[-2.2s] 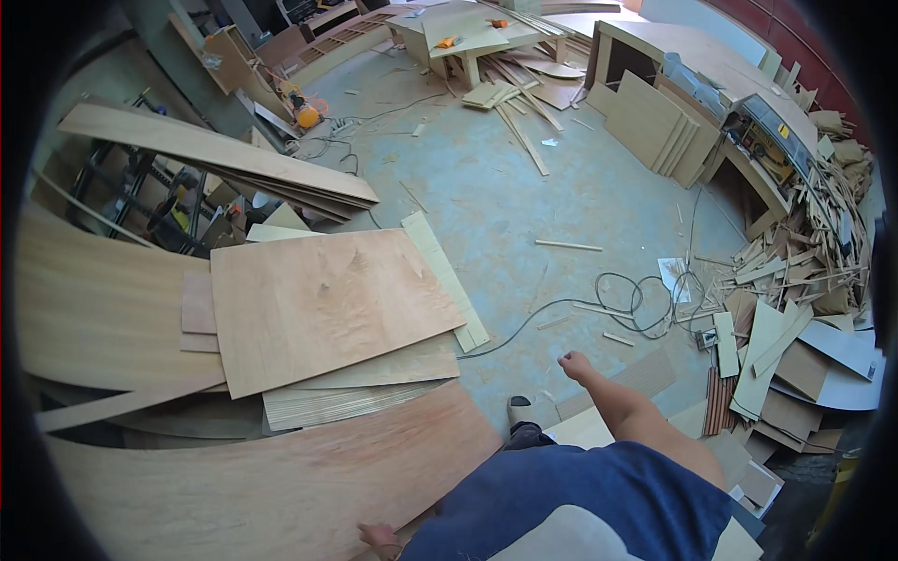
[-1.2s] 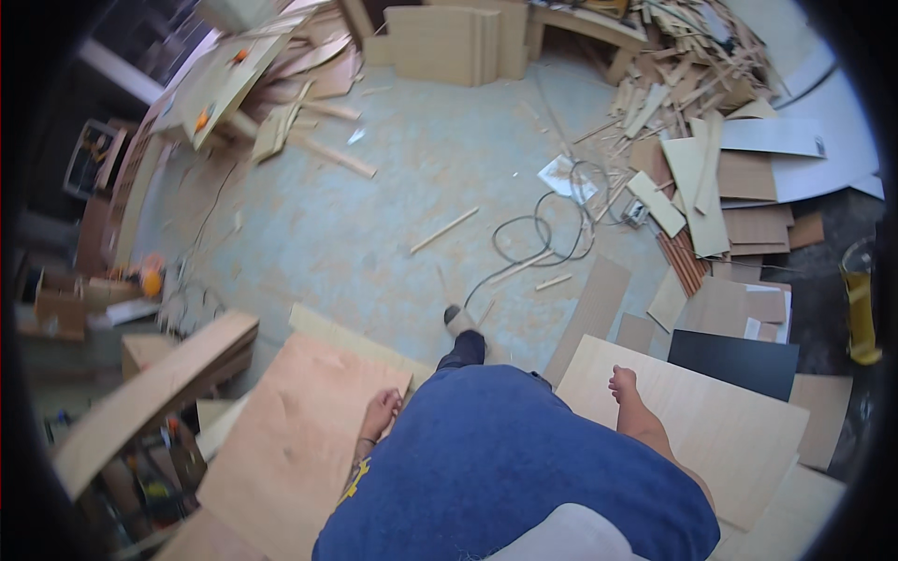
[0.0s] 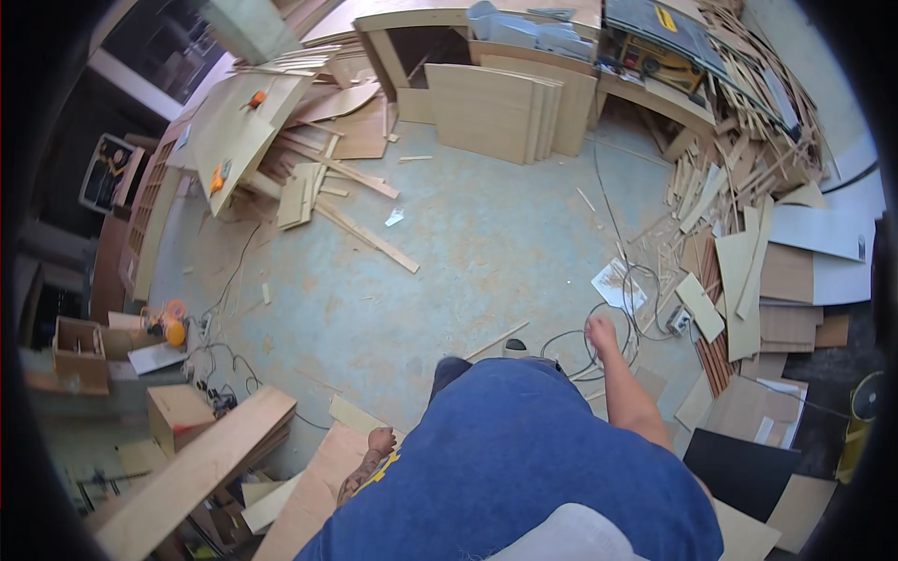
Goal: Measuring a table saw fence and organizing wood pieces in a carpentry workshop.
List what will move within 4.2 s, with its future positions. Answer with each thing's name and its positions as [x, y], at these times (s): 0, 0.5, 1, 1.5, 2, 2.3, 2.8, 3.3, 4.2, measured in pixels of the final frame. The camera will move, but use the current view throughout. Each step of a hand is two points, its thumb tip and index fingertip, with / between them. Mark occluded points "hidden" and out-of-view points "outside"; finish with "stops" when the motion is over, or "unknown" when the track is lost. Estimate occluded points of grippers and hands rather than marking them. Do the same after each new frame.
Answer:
yellow and black tape measure: hidden hidden [621, 70] [621, 70] [621, 70] [621, 70] [621, 70] [621, 70] [653, 78]
left hand: [400, 428]/[398, 425] [399, 358]/[396, 359] [387, 177]/[388, 182] [486, 184]/[482, 190] [529, 115]/[526, 121] [554, 55]/[553, 60] [617, 97]/[612, 101] [617, 94]/[606, 96] [651, 84]/[652, 87]
right hand: [590, 315]/[588, 320] [538, 268]/[542, 270] [563, 266]/[563, 272] [626, 233]/[622, 234] [643, 247]/[638, 253] [662, 220]/[658, 227] [681, 154]/[679, 162] [702, 198]/[699, 207] [669, 98]/[662, 109]

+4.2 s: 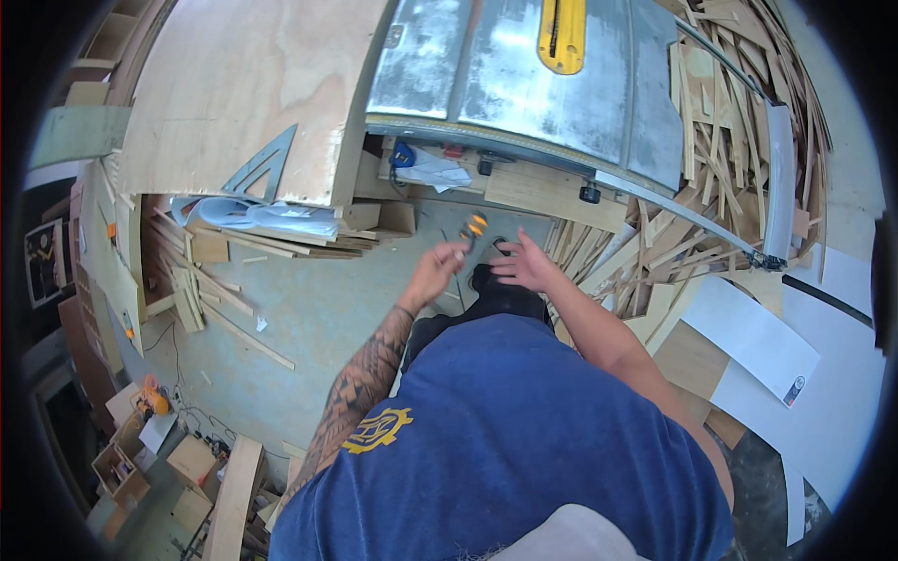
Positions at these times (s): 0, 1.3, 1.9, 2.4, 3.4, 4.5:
yellow and black tape measure: [474, 226] [267, 292] [200, 294] [155, 291] [147, 248] [158, 255]
left hand: [462, 253]/[469, 248] [212, 411]/[215, 408] [195, 347]/[201, 344] [158, 335]/[160, 332] [169, 351]/[176, 350] [167, 338]/[173, 337]
right hand: [518, 232]/[502, 247] [281, 292]/[282, 284] [198, 297]/[203, 294] [152, 294]/[155, 290] [146, 251]/[149, 249] [158, 259]/[160, 257]

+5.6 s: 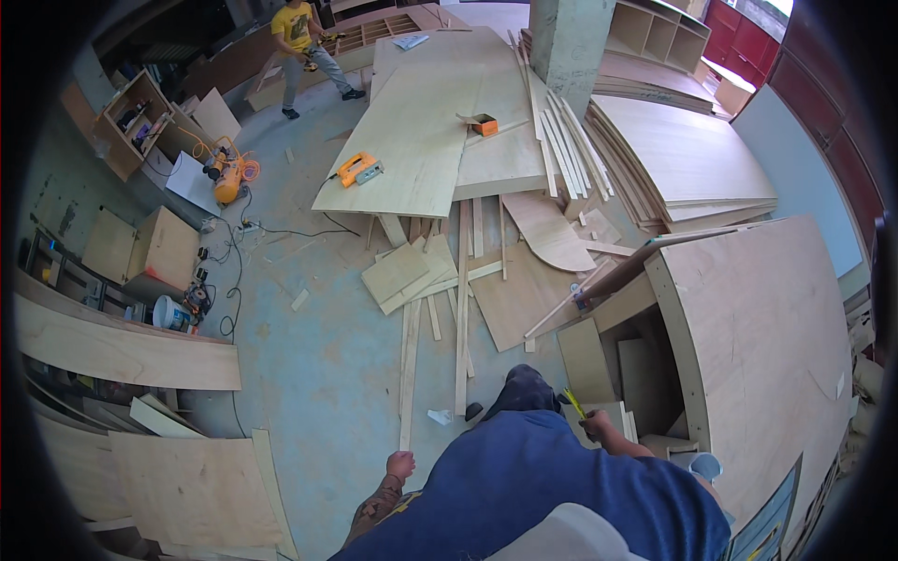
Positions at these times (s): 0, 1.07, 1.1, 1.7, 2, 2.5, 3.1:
yellow and black tape measure: [588, 419] hidden hidden hidden outside outside outside
left hand: [412, 447]/[414, 449] [501, 475]/[500, 472] [503, 471]/[502, 468] [514, 533]/[512, 528] outside/[586, 560] outside outside
right hand: [578, 420]/[584, 420] outside outside outside outside outside outside

